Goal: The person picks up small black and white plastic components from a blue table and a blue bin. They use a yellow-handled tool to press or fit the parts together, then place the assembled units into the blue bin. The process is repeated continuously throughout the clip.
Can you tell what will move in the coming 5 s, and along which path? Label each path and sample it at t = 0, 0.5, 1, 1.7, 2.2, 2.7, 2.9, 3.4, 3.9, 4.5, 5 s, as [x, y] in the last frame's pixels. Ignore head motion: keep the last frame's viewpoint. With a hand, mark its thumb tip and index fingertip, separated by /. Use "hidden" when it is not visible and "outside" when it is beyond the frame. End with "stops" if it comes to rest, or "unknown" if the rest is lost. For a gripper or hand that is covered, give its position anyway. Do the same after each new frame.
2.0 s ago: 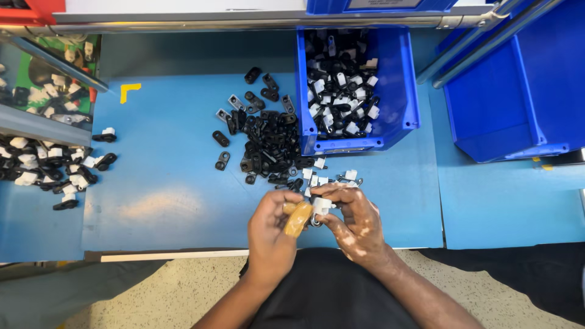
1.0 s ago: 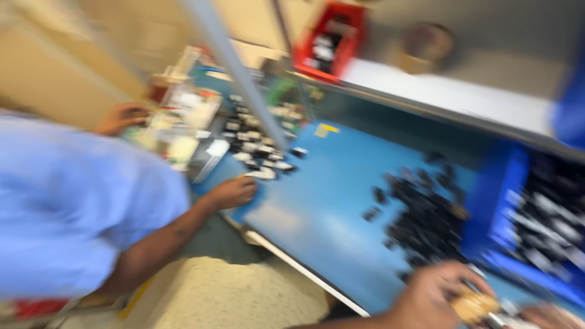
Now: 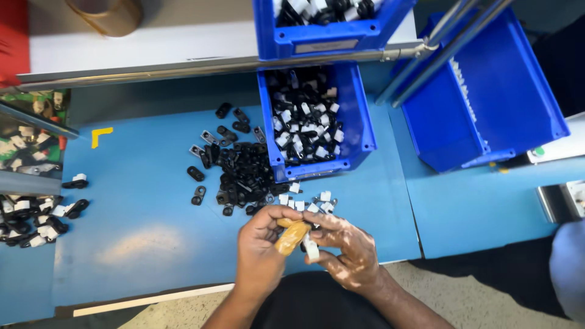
black and white plastic assembly: [310, 245] [319, 244] [315, 209] hidden hidden hidden hidden hidden hidden hidden hidden
black oval plastic part: hidden hidden hidden [271, 224] [295, 241] [292, 243] [292, 244] [300, 235] [300, 245] [301, 248] [289, 239]
white plastic part with pin: hidden hidden hidden hidden [306, 232] [311, 228] [301, 240] [307, 233] [309, 238] [311, 245] [301, 250]
left hand: [301, 227]/[297, 212] [307, 236]/[304, 217] [271, 239]/[273, 224] [269, 233]/[269, 230] [286, 238]/[294, 225] [283, 232]/[294, 234] [288, 235]/[296, 236] [298, 245]/[292, 222] [293, 244]/[288, 228] [283, 254]/[277, 243] [286, 248]/[278, 232]
right hand: [306, 256]/[316, 234] [305, 267]/[328, 240] [322, 232]/[321, 211] [303, 227]/[295, 222] [304, 245]/[301, 218] [311, 235]/[311, 223] [312, 245]/[303, 239] [306, 247]/[306, 222] [306, 247]/[314, 229] [305, 254]/[312, 228] [303, 265]/[300, 243]

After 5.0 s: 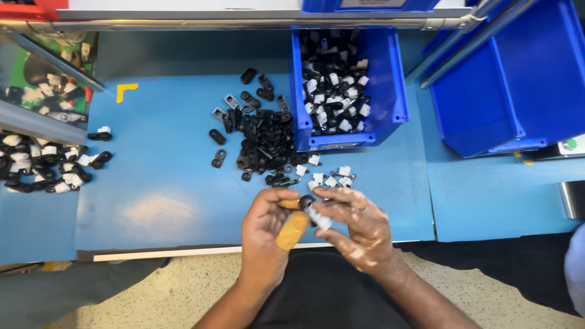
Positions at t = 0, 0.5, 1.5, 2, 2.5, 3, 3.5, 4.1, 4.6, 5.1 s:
black oval plastic part: [309, 206] [329, 208] hidden hidden hidden hidden hidden hidden hidden hidden
white plastic part with pin: [320, 218] [325, 223] [331, 112] hidden hidden hidden hidden hidden hidden hidden
black oval plastic part: hidden hidden hidden [278, 204] [312, 217] [318, 222] [329, 221] [330, 210] [329, 213] [328, 207]
white plastic part with pin: hidden hidden [313, 190] [318, 187] [325, 202] [330, 212] [331, 214] [339, 220] [341, 210] [340, 209]
left hand: [305, 214]/[299, 197] [317, 204]/[313, 191] [282, 207]/[279, 193] [278, 209]/[279, 197] [302, 218]/[307, 196] [308, 214]/[312, 208] [321, 226]/[318, 206] [327, 220]/[319, 197] [319, 211]/[311, 198] [318, 213]/[306, 197]
right hand: [318, 233]/[319, 212] [314, 237]/[339, 213] [345, 174]/[356, 147] [317, 195]/[317, 183] [321, 210]/[323, 198] [331, 217]/[332, 204] [333, 221]/[331, 202] [332, 229]/[342, 208] [334, 221]/[347, 201] [326, 216]/[337, 200]

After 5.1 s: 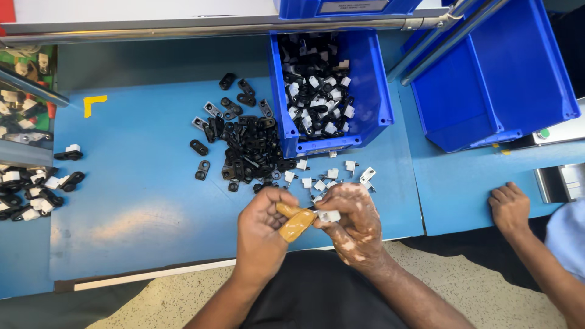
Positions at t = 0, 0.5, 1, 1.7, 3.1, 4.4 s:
black oval plastic part: [316, 214] [308, 204] [311, 228] [315, 233] hidden hidden
white plastic part with pin: [328, 216] [325, 210] [307, 243] [324, 244] hidden hidden
left hand: [307, 221]/[294, 205] [291, 219]/[284, 204] [302, 218]/[294, 202] [297, 218]/[292, 199] [277, 216]/[282, 197] [292, 217]/[289, 195]
right hand: [315, 222]/[324, 206] [310, 225]/[316, 206] [299, 252]/[320, 231] [320, 242]/[323, 207] [306, 207]/[305, 194] [306, 223]/[314, 202]

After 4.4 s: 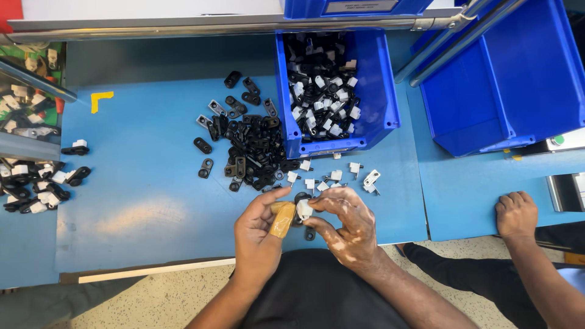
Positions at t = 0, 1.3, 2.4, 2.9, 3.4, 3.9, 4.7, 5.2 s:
black oval plastic part: [301, 204] [272, 213] [338, 226] [328, 220] [317, 224] [314, 226] [290, 236] [298, 233]
white plastic part with pin: [304, 209] [292, 226] [334, 244] [332, 238] [320, 237] [314, 241] [293, 249] [301, 243]
left hand: [292, 216]/[290, 193] [262, 220]/[249, 202] [326, 228]/[322, 213] [323, 234]/[317, 225] [302, 229]/[304, 227] [302, 243]/[298, 240] [270, 233]/[278, 230] [273, 226]/[286, 218]
right hand: [306, 222]/[314, 201] [273, 222]/[280, 216] [322, 255]/[353, 227] [320, 256]/[340, 221] [307, 256]/[325, 225] [297, 262]/[319, 230] [284, 261]/[295, 235] [294, 258]/[308, 231]

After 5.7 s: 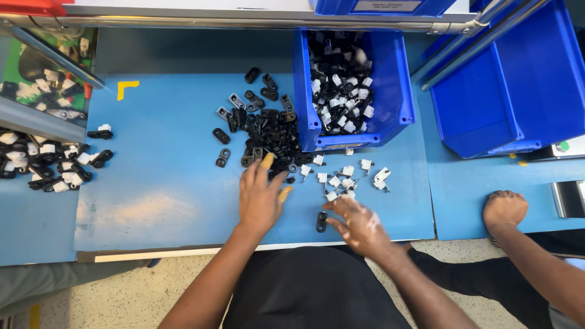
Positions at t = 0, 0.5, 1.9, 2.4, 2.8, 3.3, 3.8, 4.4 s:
black oval plastic part: hidden [287, 194] [331, 215] [329, 214] [334, 213] [332, 190] [331, 211] [331, 184]
white plastic part with pin: [332, 196] [326, 195] [335, 208] [336, 212] [344, 210] [346, 199] [329, 221] [338, 188]
left hand: [286, 190]/[285, 174] [279, 207]/[288, 182] [322, 222]/[326, 203] [326, 213]/[323, 198] [323, 214]/[322, 200] [321, 203]/[313, 189] [323, 207]/[319, 193] [305, 210]/[307, 196]
right hand: [329, 214]/[328, 200] [326, 199]/[328, 187] [335, 219]/[336, 198] [329, 224]/[343, 211] [336, 221]/[350, 201] [334, 216]/[341, 196] [324, 229]/[346, 211] [336, 205]/[351, 166]

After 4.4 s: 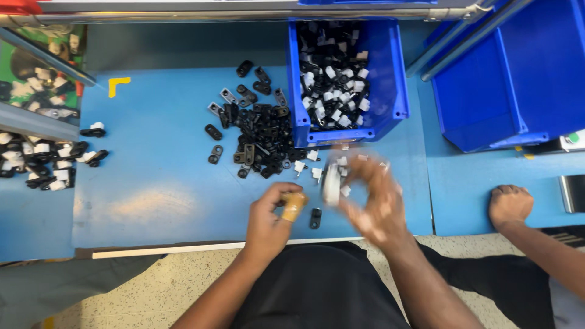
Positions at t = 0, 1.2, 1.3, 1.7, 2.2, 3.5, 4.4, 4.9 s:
black oval plastic part: [315, 218] [315, 205] [314, 210] [322, 214] [318, 215] [332, 212] [338, 230] hidden
white plastic part with pin: hidden [330, 203] [328, 208] [326, 204] [325, 208] [334, 224] [341, 236] hidden
left hand: [301, 208]/[303, 194] [305, 200]/[316, 204] [305, 204]/[316, 207] [312, 222]/[314, 199] [310, 212]/[308, 189] [328, 207]/[317, 190] [307, 221]/[304, 207] [278, 188]/[274, 173]
right hand: [331, 204]/[346, 164] [334, 210]/[333, 200] [332, 215]/[328, 206] [325, 214]/[325, 193] [323, 221]/[332, 200] [327, 233]/[340, 214] [333, 238]/[332, 211] [338, 206]/[337, 197]

